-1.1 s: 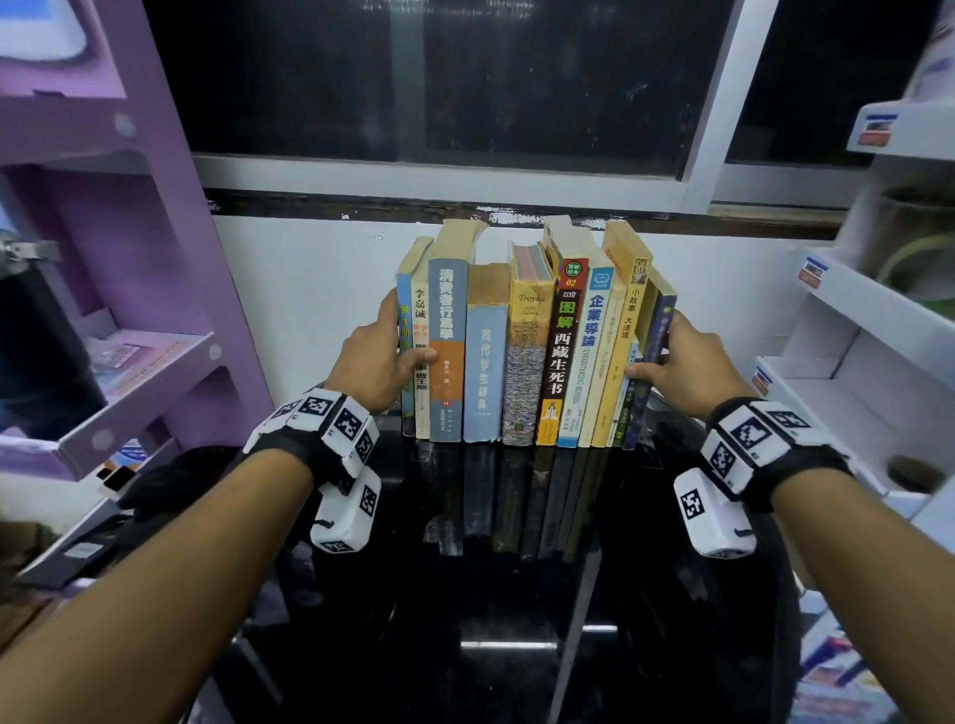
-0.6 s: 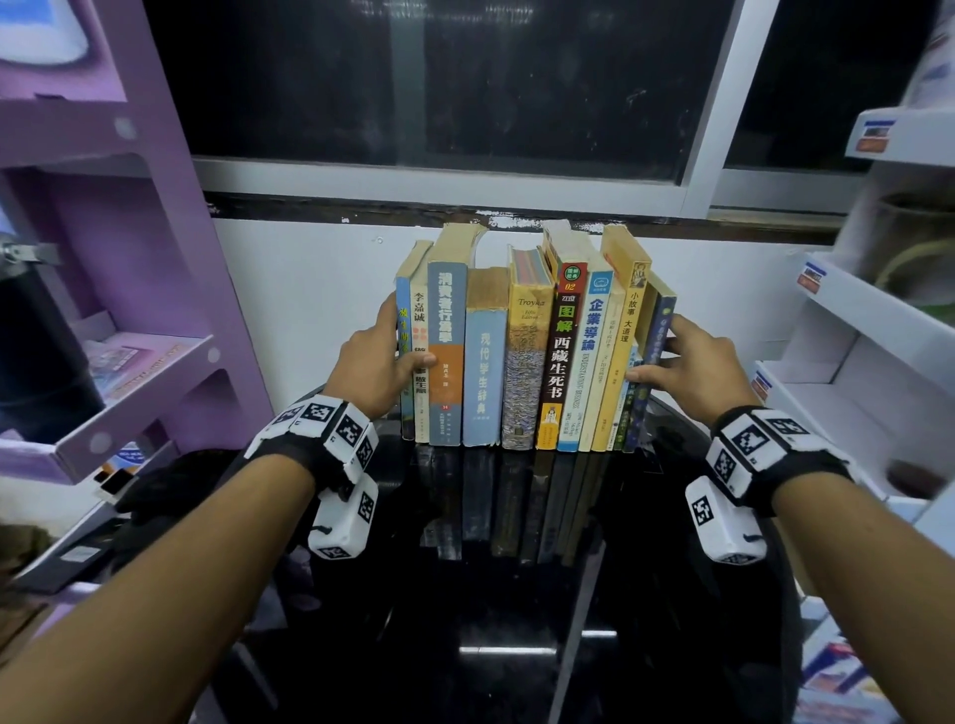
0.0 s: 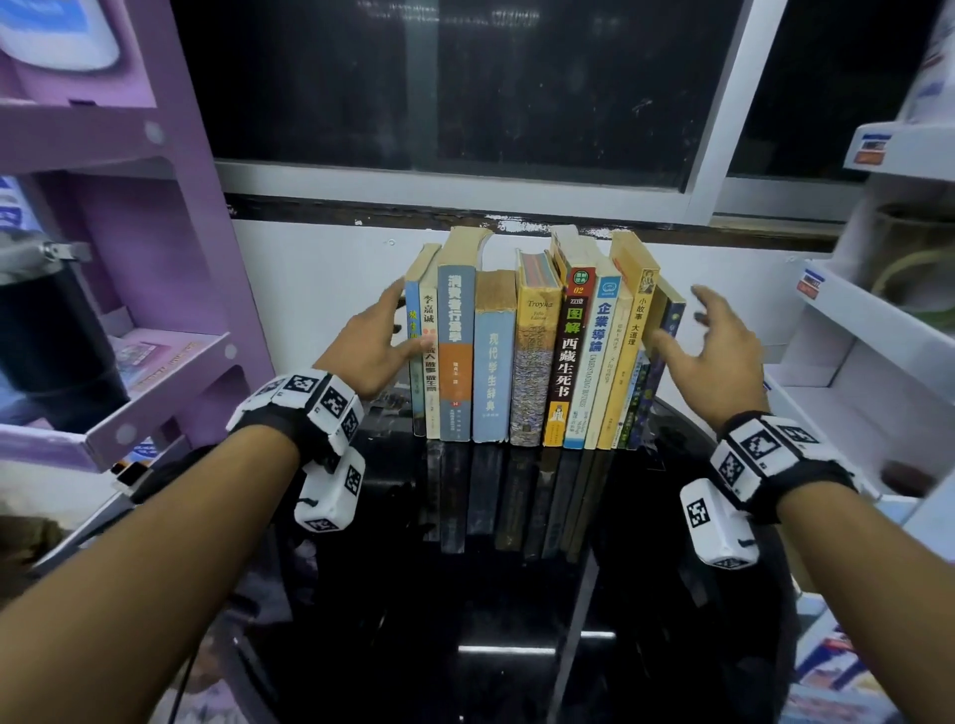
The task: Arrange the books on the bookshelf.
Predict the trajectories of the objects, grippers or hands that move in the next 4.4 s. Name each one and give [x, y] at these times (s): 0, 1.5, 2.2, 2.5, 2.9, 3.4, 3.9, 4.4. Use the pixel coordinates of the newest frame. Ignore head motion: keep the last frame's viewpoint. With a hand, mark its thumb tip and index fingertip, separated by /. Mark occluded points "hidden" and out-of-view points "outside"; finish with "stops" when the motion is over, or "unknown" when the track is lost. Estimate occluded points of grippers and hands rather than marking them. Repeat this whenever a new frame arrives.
left hand: [434, 334]/[418, 280] [453, 312]/[454, 245] [446, 308]/[444, 244] [450, 306]/[450, 243] [497, 314]/[506, 250] [485, 324]/[494, 291] [488, 317]/[498, 281] [585, 286]/[592, 239]
right hand: [653, 330]/[691, 287] [428, 434]/[401, 378] [432, 430]/[399, 374] [437, 429]/[409, 377] [480, 437]/[453, 380] [485, 437]/[455, 377] [485, 438]/[456, 380] [537, 422]/[508, 373]

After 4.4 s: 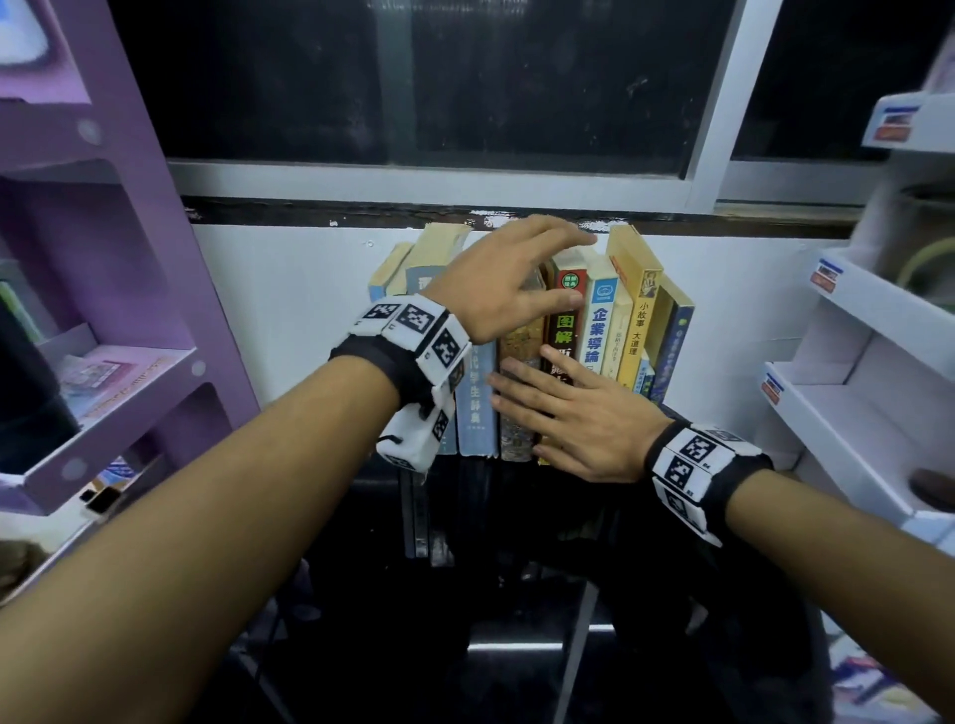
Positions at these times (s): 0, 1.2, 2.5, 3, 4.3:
left hand: [579, 292]/[585, 237] [576, 309]/[588, 254] [627, 341]/[663, 242] [654, 327]/[671, 243] [679, 331]/[693, 274]
right hand: [531, 444]/[497, 389] [532, 446]/[498, 383] [570, 464]/[538, 394] [596, 466]/[560, 398] [603, 464]/[569, 392]

